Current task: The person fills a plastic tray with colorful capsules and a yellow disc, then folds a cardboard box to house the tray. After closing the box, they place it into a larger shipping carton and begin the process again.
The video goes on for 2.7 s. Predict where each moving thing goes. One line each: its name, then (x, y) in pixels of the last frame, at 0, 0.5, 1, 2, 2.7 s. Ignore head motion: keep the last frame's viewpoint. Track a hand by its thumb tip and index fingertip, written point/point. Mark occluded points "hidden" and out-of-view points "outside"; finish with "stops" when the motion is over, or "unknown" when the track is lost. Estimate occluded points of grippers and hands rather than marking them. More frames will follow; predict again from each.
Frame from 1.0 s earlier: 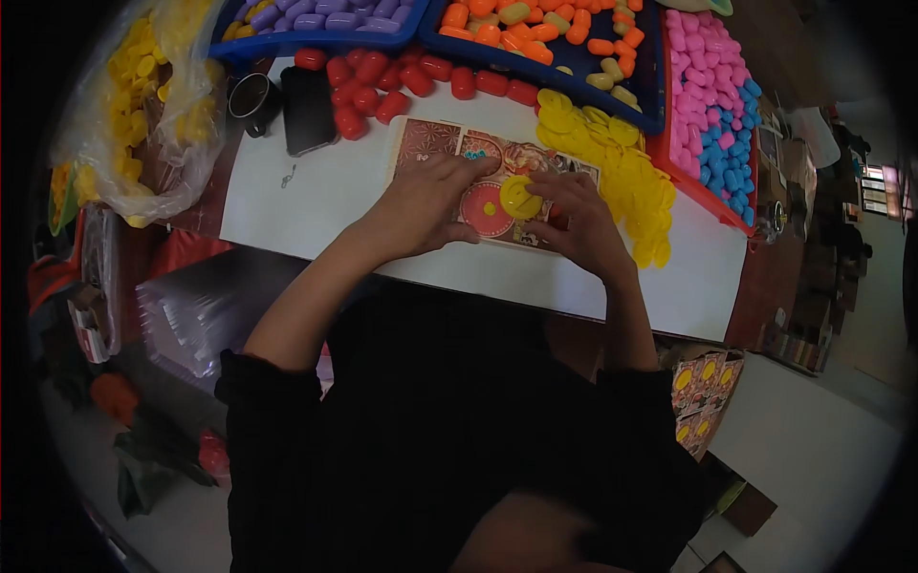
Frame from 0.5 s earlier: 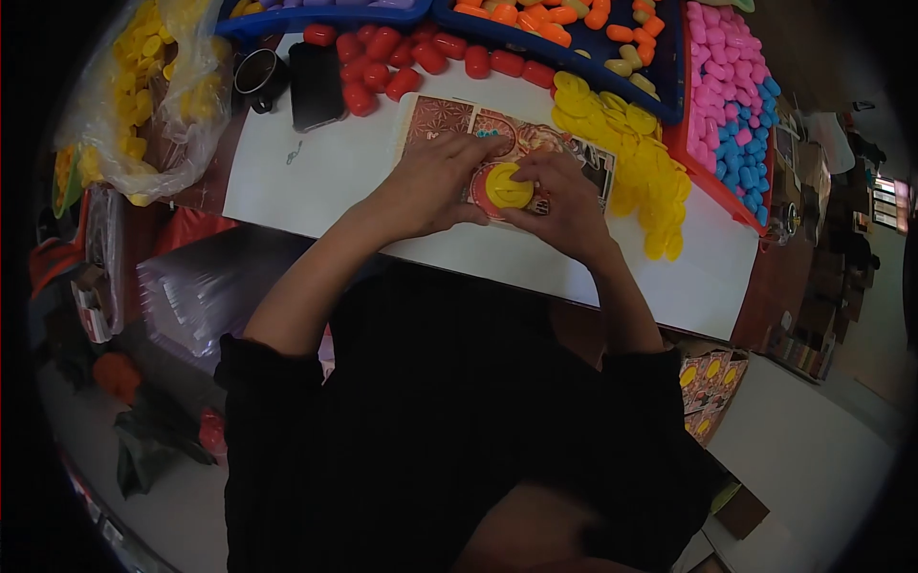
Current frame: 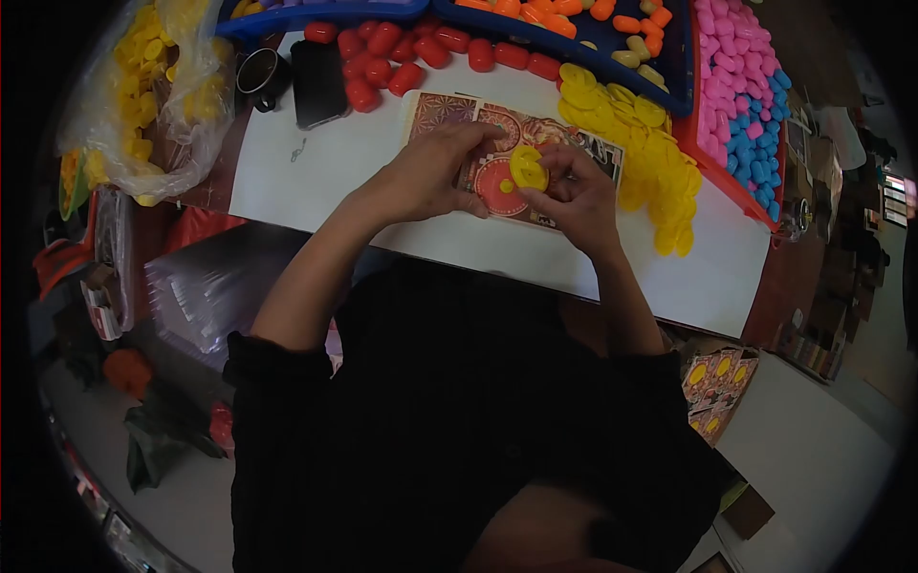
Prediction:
yellow plastic disc: (528, 169) (504, 188) (504, 196) (608, 255) hidden
printed cardboard box: (511, 159) (515, 168) (513, 174) (566, 226) (576, 258)
left hand: (484, 215)/(499, 136) (491, 206)/(498, 142) (478, 197)/(489, 163) (543, 192)/(537, 74) (500, 197)/(507, 167)
right hand: (520, 198)/(537, 171) (510, 215)/(516, 181) (518, 214)/(514, 193) (530, 284)/(556, 275) (640, 306)/(659, 272)

